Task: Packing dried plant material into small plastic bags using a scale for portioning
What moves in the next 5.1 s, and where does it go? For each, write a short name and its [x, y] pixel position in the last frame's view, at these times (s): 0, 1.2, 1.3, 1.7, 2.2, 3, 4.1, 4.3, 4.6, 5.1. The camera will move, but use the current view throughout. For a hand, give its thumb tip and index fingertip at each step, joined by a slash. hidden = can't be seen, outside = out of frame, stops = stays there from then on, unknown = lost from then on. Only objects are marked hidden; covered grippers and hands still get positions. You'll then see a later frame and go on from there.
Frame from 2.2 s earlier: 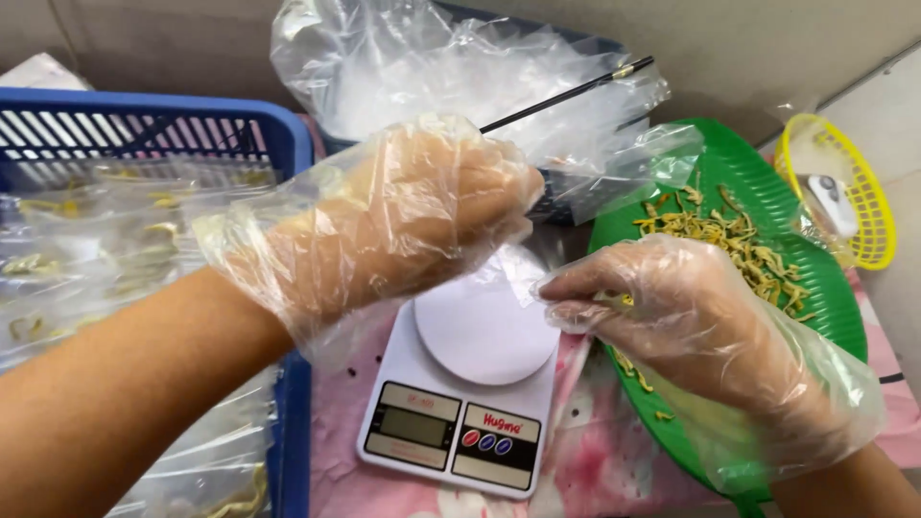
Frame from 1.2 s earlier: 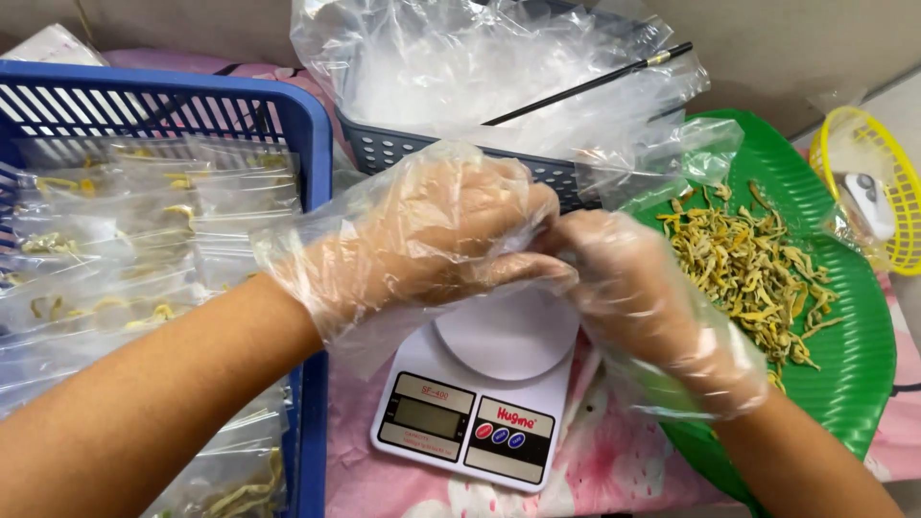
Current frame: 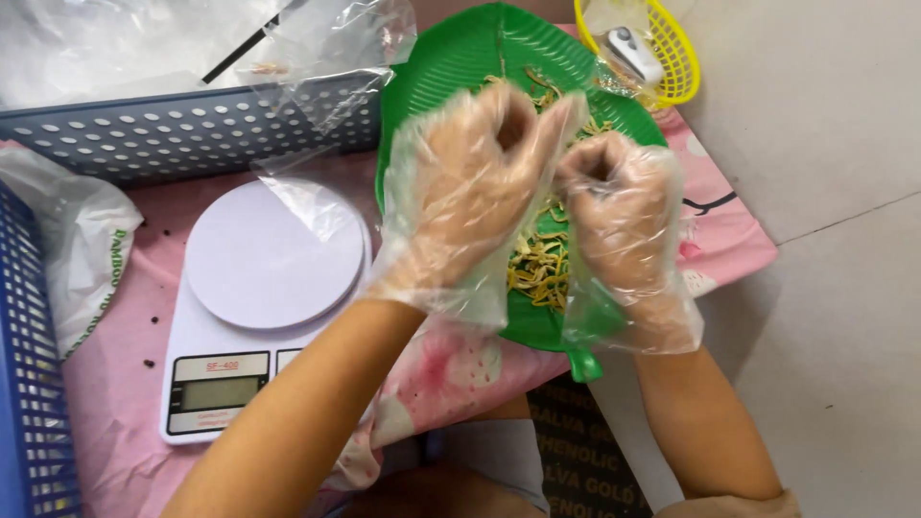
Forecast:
small clear plastic bag: [554, 180] [509, 227] [510, 224] [516, 226] [511, 231] [516, 231] [515, 229] [514, 227] [498, 229] [499, 227]
pinch of dried plant strips: hidden hidden hidden hidden [529, 263] [547, 194] [523, 201] [520, 203] hidden hidden
left hand: [570, 102]/[520, 148] [505, 181]/[500, 202] [502, 182]/[498, 202] [501, 194]/[497, 208] [500, 193]/[496, 210] [508, 194]/[502, 210] [508, 192]/[501, 212] [503, 190]/[497, 210] [502, 187]/[497, 204] [497, 188]/[495, 203]
right hand: [541, 152]/[562, 187] [532, 219]/[532, 195] [530, 224]/[532, 217] [529, 261]/[531, 236] [529, 267]/[528, 254] [547, 188]/[543, 174] [541, 195]/[535, 186] [544, 193]/[542, 189] [519, 217]/[505, 202] [546, 208]/[544, 198]

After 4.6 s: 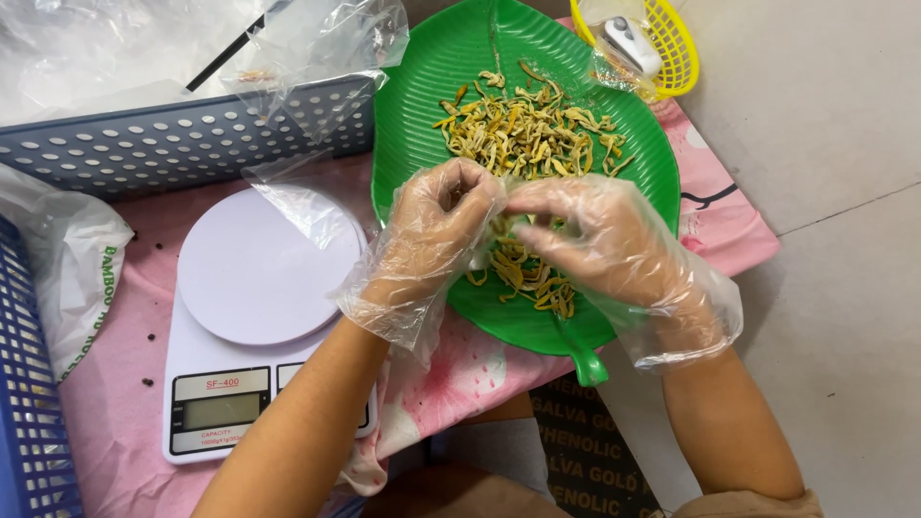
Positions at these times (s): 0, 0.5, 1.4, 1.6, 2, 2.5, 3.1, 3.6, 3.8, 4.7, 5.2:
small clear plastic bag: [497, 230] [498, 228] [495, 233] [495, 234] [496, 231] [491, 233] [502, 218] [587, 162] [584, 173] [581, 157] [530, 129]
pinch of dried plant strips: hidden hidden [573, 177] [551, 175] [511, 194] hidden hidden hidden hidden hidden hidden
left hand: [500, 187]/[495, 204] [494, 188]/[493, 203] [494, 189]/[490, 203] [495, 187]/[490, 201] [490, 182]/[488, 197] [492, 183]/[491, 198] [496, 176]/[495, 188] [548, 212]/[558, 220] [534, 209]/[537, 231] [550, 238]/[561, 227] [532, 168]/[558, 180]
right hand: [518, 218]/[503, 203] [546, 208]/[543, 198] [589, 175]/[584, 166] [556, 176]/[556, 163] [510, 201]/[504, 192] [514, 210]/[507, 205] [522, 221]/[524, 212] [597, 171]/[607, 179] [604, 174]/[620, 170] [624, 62]/[640, 77] [642, 157]/[605, 148]

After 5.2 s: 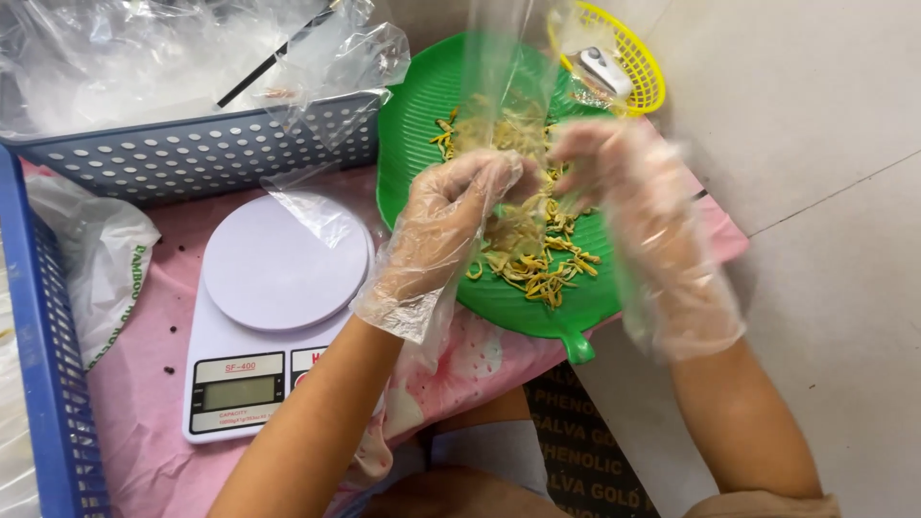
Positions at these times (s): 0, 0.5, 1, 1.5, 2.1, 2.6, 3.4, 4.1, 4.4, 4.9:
small clear plastic bag: [511, 129] [475, 118] [461, 138] [515, 128] [537, 193] [510, 207] [503, 184] [489, 181] [474, 163] [485, 168]
left hand: [514, 161]/[537, 174] [497, 163]/[517, 171] [520, 193]/[523, 186] [505, 186]/[506, 201] [507, 237]/[501, 248] [506, 145]/[483, 75] [493, 138]/[472, 146] [500, 118]/[477, 118] [448, 55]/[465, 80] [460, 96]/[459, 121]
right hand: [606, 151]/[577, 148] [529, 188]/[545, 177] [524, 180]/[543, 182] [532, 182]/[523, 198] [569, 84]/[571, 87] [527, 114]/[525, 129] [484, 182]/[483, 168] [473, 218]/[479, 222] [470, 219]/[474, 224] [473, 211]/[477, 217]

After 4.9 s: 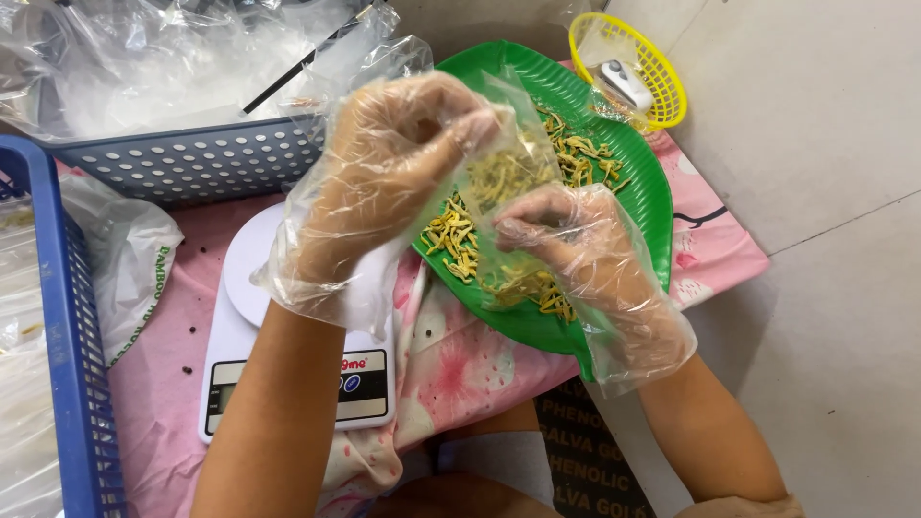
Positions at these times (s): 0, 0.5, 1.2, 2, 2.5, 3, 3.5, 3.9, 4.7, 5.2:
small clear plastic bag: [511, 187] [502, 170] [490, 175] [508, 211] [546, 238] [553, 267] [539, 257] [555, 231] [533, 238] [538, 229]
left hand: [492, 118]/[488, 142] [445, 92]/[431, 120] [479, 36]/[470, 83] [474, 54]/[462, 105] [467, 176]/[438, 167] [513, 278]/[569, 176] [525, 229]/[554, 204] [517, 224]/[541, 214] [494, 190]/[500, 196] [502, 211]/[505, 213]
right hand: [496, 228]/[499, 233] [550, 228]/[546, 249] [490, 265]/[473, 217] [528, 300]/[474, 291] [634, 221]/[534, 199] [629, 201]/[534, 197] [622, 187]/[527, 179] [634, 173]/[560, 195] [541, 227]/[528, 214] [561, 197]/[567, 179]

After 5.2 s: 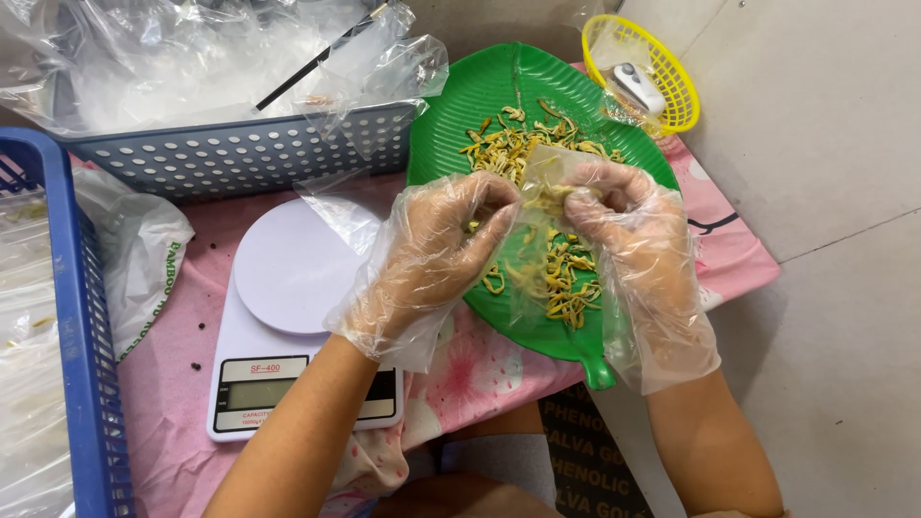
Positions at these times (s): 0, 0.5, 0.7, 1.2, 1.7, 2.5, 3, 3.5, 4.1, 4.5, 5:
small clear plastic bag: [547, 230] [549, 232] [542, 238] [544, 240] [541, 235] [552, 216] [562, 238] [563, 246] [547, 245] [547, 245] [548, 253]
left hand: [511, 211]/[514, 213] [551, 241]/[511, 241] [525, 216]/[496, 242] [537, 231]/[494, 256] [537, 223]/[478, 251] [533, 223]/[494, 243] [528, 245]/[501, 262] [530, 259]/[515, 267] [515, 181]/[513, 199] [508, 179]/[509, 196] [511, 175]/[512, 199]
right hand: [570, 198]/[576, 180] [560, 198]/[577, 178] [553, 201]/[571, 183] [607, 165]/[581, 183] [586, 181]/[555, 153] [574, 188]/[558, 191] [557, 209]/[550, 203] [554, 210]/[555, 197] [545, 225]/[535, 216] [586, 175]/[573, 201] [595, 202]/[565, 207]

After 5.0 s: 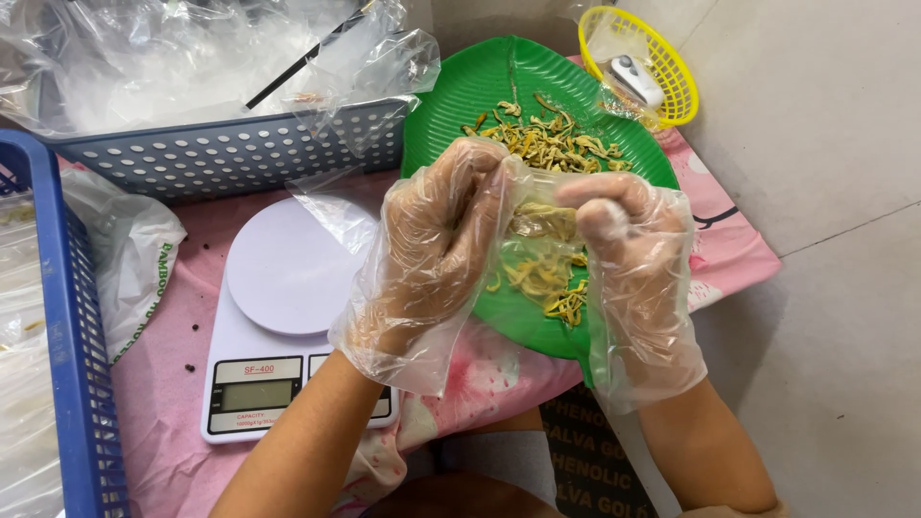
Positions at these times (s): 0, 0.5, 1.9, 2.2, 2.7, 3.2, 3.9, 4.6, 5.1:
small clear plastic bag: [544, 252] [548, 276] [544, 217] [499, 253] [500, 190] [511, 186] [509, 170] [512, 183] [537, 183]
left hand: [504, 173]/[506, 198] [489, 171]/[485, 216] [461, 176]/[552, 255] [500, 212]/[531, 181] [483, 213]/[507, 168] [466, 225]/[520, 192] [505, 224]/[496, 155] [495, 227]/[459, 117] [506, 202]/[434, 121]
right hand: [591, 200]/[562, 205] [576, 188]/[568, 208] [555, 209]/[556, 207] [534, 273]/[518, 271] [540, 243]/[540, 234] [539, 222]/[531, 218] [529, 216]/[550, 222] [528, 229]/[515, 192] [531, 205]/[523, 208]

